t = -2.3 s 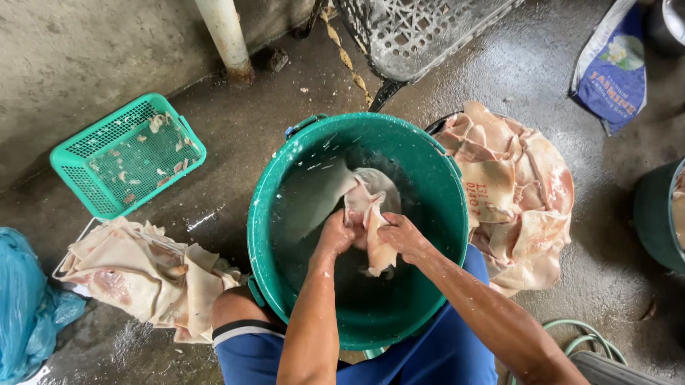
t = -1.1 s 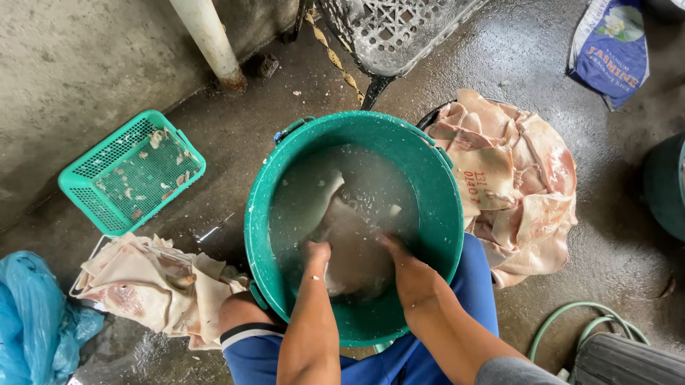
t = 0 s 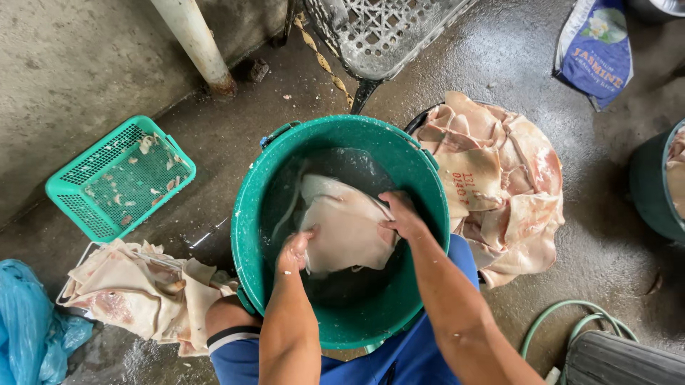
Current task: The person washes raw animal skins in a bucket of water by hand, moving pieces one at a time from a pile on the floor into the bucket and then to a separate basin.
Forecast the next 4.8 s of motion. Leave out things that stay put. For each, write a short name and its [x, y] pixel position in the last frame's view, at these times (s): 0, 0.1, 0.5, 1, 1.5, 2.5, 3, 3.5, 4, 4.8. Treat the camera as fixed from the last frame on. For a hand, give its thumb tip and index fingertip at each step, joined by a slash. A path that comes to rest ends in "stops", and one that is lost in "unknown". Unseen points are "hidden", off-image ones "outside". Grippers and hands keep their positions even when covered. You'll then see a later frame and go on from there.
pale raw animal skin: [346, 227] [344, 230] [350, 231] [342, 219] [342, 223] [335, 234] [323, 234] [318, 239] [321, 236] [320, 219]
left hand: [317, 229]/[321, 235] [320, 229]/[324, 235] [329, 237]/[328, 236] [321, 225]/[313, 225] [323, 227]/[319, 229] [320, 224]/[315, 221] [311, 208]/[305, 201] [306, 201]/[304, 203] [299, 199]/[301, 200] [310, 224]/[299, 220]
right hand: [380, 200]/[382, 204] [375, 208]/[379, 211] [379, 212]/[382, 214] [373, 204]/[376, 203] [368, 204]/[372, 203] [353, 217]/[349, 223] [352, 224]/[336, 225] [352, 223]/[330, 223] [342, 234]/[324, 225] [324, 226]/[321, 208]

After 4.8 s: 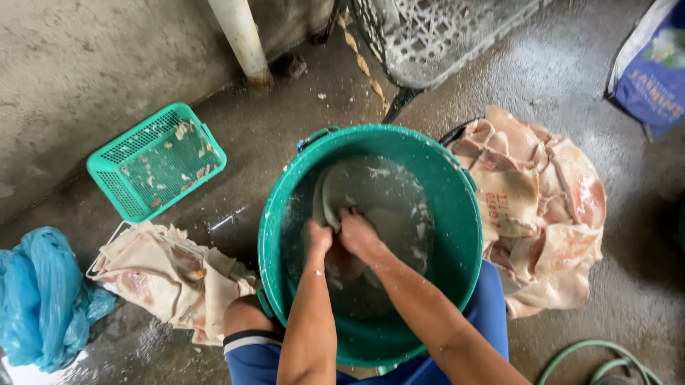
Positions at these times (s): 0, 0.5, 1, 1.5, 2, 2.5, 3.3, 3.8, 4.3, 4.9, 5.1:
pale raw animal skin: [340, 225] [337, 223] [357, 228] [356, 233] [351, 238] [362, 236] [395, 237] [378, 237] [365, 234] [369, 229] [380, 236]
left hand: [330, 228]/[319, 222] [324, 221]/[314, 215] [346, 237]/[336, 232] [339, 250]/[337, 245] [339, 253]/[340, 242] [315, 245]/[315, 242] [373, 229]/[358, 206] [356, 234]/[353, 224] [342, 220]/[333, 214] [346, 236]/[346, 206] [365, 240]/[362, 217]
right hand: [343, 231]/[343, 213] [348, 227]/[346, 221] [377, 236]/[377, 224] [383, 216]/[379, 208] [360, 204]/[355, 199] [407, 201]/[410, 186] [398, 223]/[394, 208] [373, 228]/[365, 207] [370, 226]/[373, 223] [383, 229]/[384, 228] [387, 227]/[387, 225]

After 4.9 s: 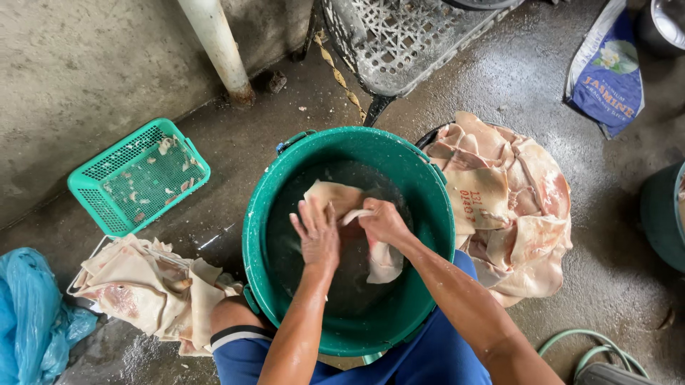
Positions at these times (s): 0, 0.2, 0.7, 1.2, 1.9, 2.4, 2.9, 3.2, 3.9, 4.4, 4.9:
pale raw animal skin: [353, 222] [364, 230] [361, 249] [359, 259] [356, 242] [342, 229] [348, 216] [360, 223] [355, 239] [355, 239] [361, 237]
left hand: [331, 232]/[330, 202] [351, 235]/[346, 213] [338, 237]/[326, 235] [351, 247]/[349, 238] [341, 251]/[334, 241] [347, 243]/[334, 229] [357, 239]/[354, 232] [348, 249]/[349, 236] [334, 246]/[328, 227] [347, 238]/[342, 232] [347, 237]/[342, 235]
right hand: [366, 221]/[367, 220] [370, 220]/[370, 218] [363, 226]/[370, 219] [359, 245]/[351, 234] [358, 230]/[359, 224] [345, 235]/[336, 228] [331, 228]/[337, 197] [349, 227]/[347, 220] [366, 240]/[370, 236] [358, 252]/[358, 250] [350, 231]/[358, 218]

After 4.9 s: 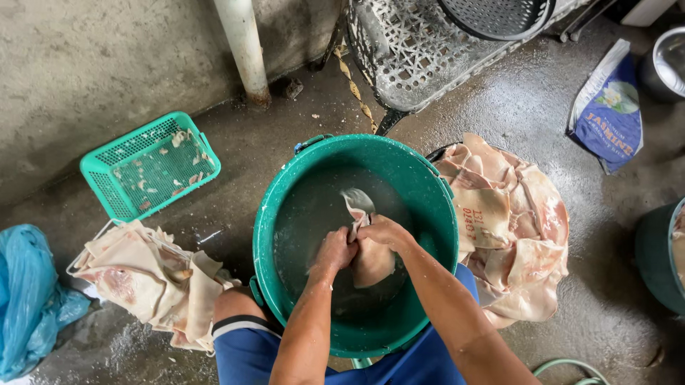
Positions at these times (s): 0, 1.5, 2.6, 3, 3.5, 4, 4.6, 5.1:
pale raw animal skin: [367, 242] [345, 223] [328, 216] [326, 237] [334, 235] [353, 248] [341, 243] [337, 235]
left hand: [355, 241]/[350, 239] [335, 216]/[329, 207] [331, 229]/[307, 223] [299, 240]/[313, 239] [292, 244]/[313, 233] [335, 252]/[335, 260] [321, 239]/[332, 243] [308, 237]/[325, 237]
right hand: [357, 235]/[365, 224] [354, 228]/[350, 214] [355, 223]/[356, 213] [344, 221]/[350, 214] [348, 234]/[346, 227] [350, 213]/[352, 208] [358, 204]/[366, 202] [371, 213]/[370, 218]

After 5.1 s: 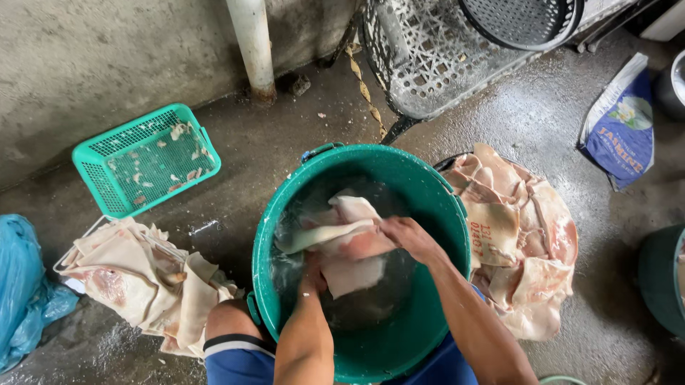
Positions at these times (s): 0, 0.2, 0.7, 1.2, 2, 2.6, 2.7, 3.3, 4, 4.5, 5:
pale raw animal skin: [346, 242] [344, 238] [346, 220] [344, 216] [351, 229] [353, 243] [348, 242] [352, 228] [349, 231] [354, 222] [357, 220]
left hand: [315, 241]/[332, 241] [311, 242]/[327, 242] [318, 239]/[324, 238] [321, 229]/[320, 232] [314, 232]/[324, 231] [332, 240]/[332, 244] [331, 239]/[337, 240] [327, 237]/[337, 237] [295, 242]/[326, 233] [332, 228]/[327, 233] [310, 222]/[316, 219]
right hand: [385, 224]/[383, 228] [386, 226]/[381, 219] [389, 214]/[384, 202] [386, 216]/[393, 208] [406, 210]/[406, 210] [389, 227]/[378, 229] [389, 222]/[379, 221] [373, 229]/[369, 222] [363, 230]/[369, 213] [375, 219]/[404, 205] [407, 218]/[405, 207]

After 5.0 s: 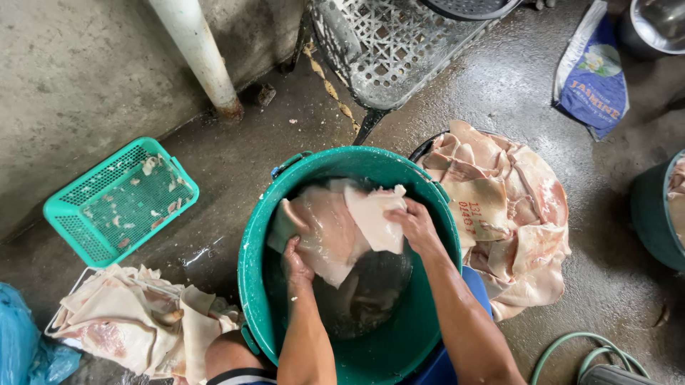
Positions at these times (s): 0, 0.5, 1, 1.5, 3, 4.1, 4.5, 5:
pale raw animal skin: [340, 227] [376, 230] [376, 226] [347, 216] [338, 227] [356, 228] [330, 230] [325, 248]
left hand: [296, 237]/[301, 232] [370, 241]/[337, 203] [356, 244]/[356, 233] [339, 240]/[331, 225] [330, 231]/[329, 228] [350, 238]/[346, 228] [310, 224]/[296, 221] [298, 251]/[310, 250]
right hand: [388, 217]/[385, 206] [410, 225]/[400, 209] [401, 180]/[393, 180] [364, 245]/[386, 212] [360, 260]/[367, 234] [345, 278]/[336, 265] [326, 304]/[332, 269] [311, 287]/[310, 280]

